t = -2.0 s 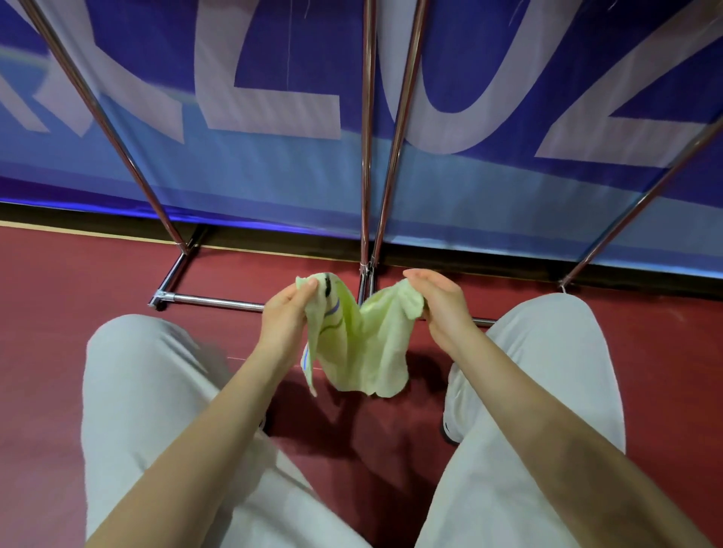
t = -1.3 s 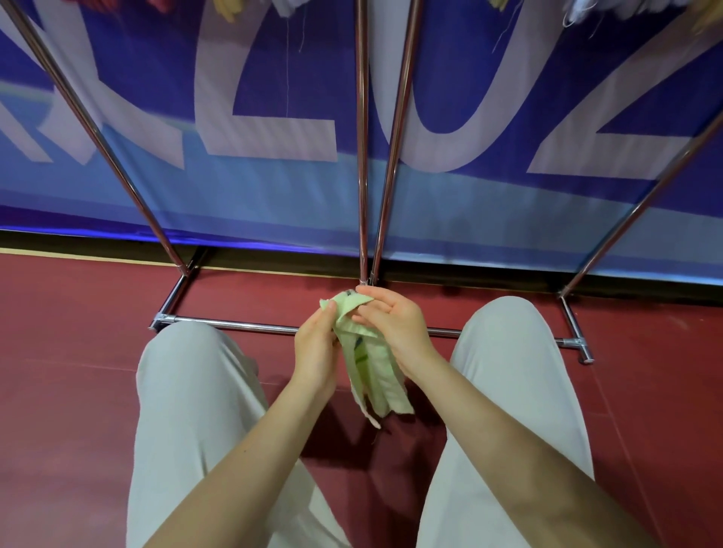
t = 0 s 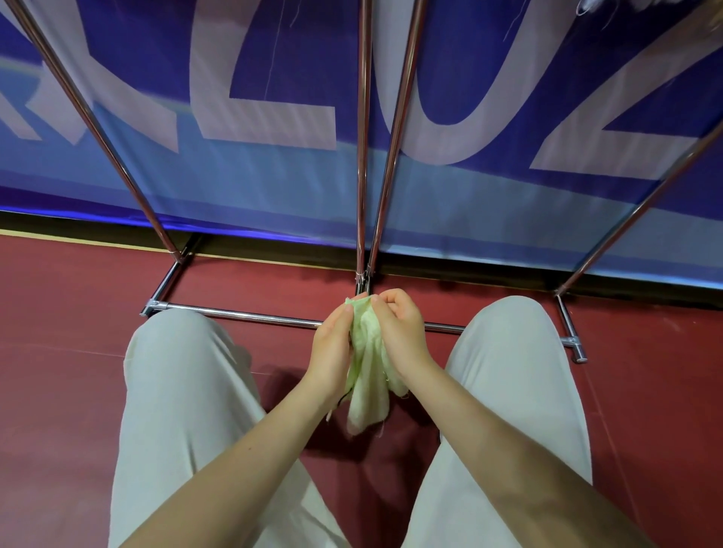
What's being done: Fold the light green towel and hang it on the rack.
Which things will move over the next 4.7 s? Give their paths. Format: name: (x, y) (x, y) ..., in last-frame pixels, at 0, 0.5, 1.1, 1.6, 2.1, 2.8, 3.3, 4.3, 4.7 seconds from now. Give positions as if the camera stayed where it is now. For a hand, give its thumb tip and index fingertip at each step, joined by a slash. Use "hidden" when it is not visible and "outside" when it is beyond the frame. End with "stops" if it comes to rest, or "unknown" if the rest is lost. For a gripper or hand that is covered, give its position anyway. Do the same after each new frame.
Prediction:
light green towel: (368, 362) (355, 362) (334, 356) (314, 361) (302, 365) (320, 353) (321, 354) (360, 335) (366, 318)
left hand: (353, 310)/(374, 299) (338, 297)/(354, 305) (297, 301)/(312, 303) (243, 286)/(261, 280) (224, 284)/(239, 280) (249, 284)/(266, 284) (227, 303)/(240, 302) (252, 294)/(260, 300) (254, 295)/(269, 308)
right hand: (375, 298)/(374, 308) (357, 305)/(360, 313) (388, 344)/(381, 348) (360, 354)/(375, 369) (365, 377)/(383, 387) (401, 343)/(406, 346) (404, 324)/(404, 326) (446, 281)/(451, 296) (449, 288)/(449, 295)

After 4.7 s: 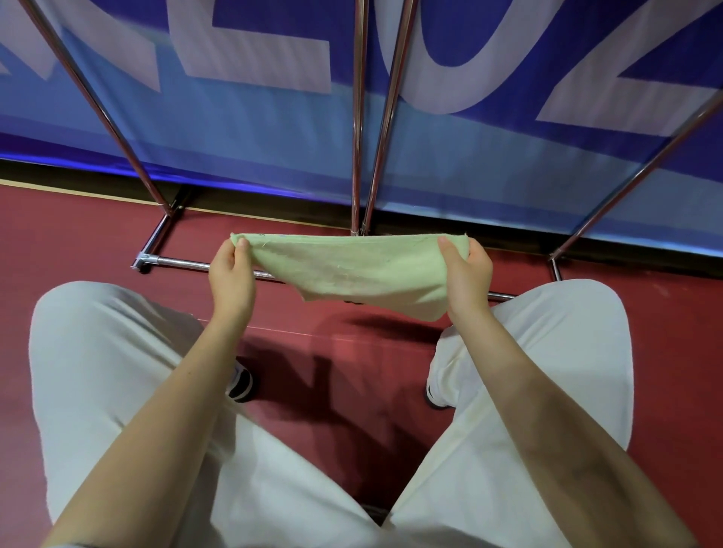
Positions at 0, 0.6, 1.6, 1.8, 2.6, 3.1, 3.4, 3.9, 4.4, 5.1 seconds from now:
light green towel: (356, 269) (349, 309) (329, 290) (335, 287) (338, 286) (345, 289) (348, 294) (347, 298) (336, 276) (339, 305)
left hand: (241, 242)/(257, 256) (297, 257)/(311, 267) (323, 247)/(339, 246) (325, 251)/(344, 255) (319, 233)/(334, 243) (298, 242)/(315, 249) (304, 244)/(324, 244) (329, 249)/(348, 239) (312, 234)/(334, 236) (323, 237)/(335, 237)
right hand: (442, 240)/(442, 247) (384, 259)/(381, 261) (333, 242)/(329, 242) (341, 246)/(340, 243) (351, 285)/(364, 292) (378, 255)/(386, 254) (376, 245)/(387, 253) (345, 247)/(342, 257) (336, 248)/(343, 234) (356, 240)/(351, 255)

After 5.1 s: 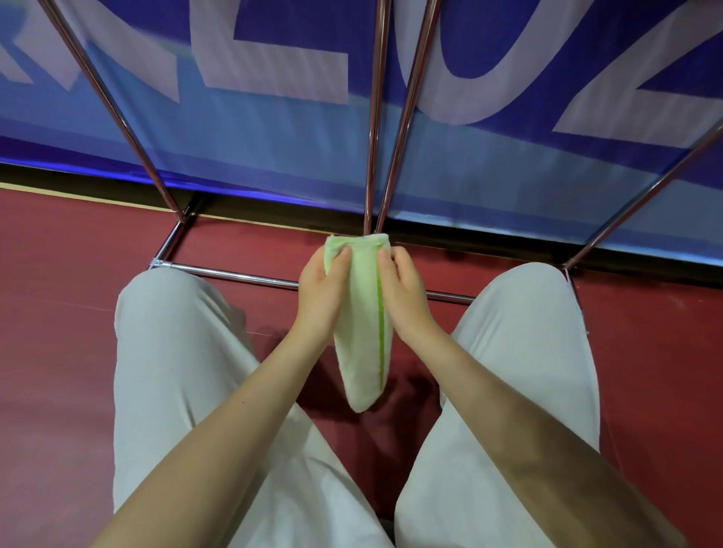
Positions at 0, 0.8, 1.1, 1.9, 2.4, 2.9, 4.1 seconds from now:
light green towel: (361, 316) (306, 273) (307, 281) (439, 264) outside outside outside
left hand: (346, 248)/(358, 248) (257, 208)/(271, 208) (233, 221)/(247, 218) (346, 237)/(343, 211) (696, 44)/(697, 53) outside outside
right hand: (379, 251)/(373, 266) (331, 300)/(334, 301) (330, 298)/(342, 297) (467, 241)/(477, 254) outside outside outside

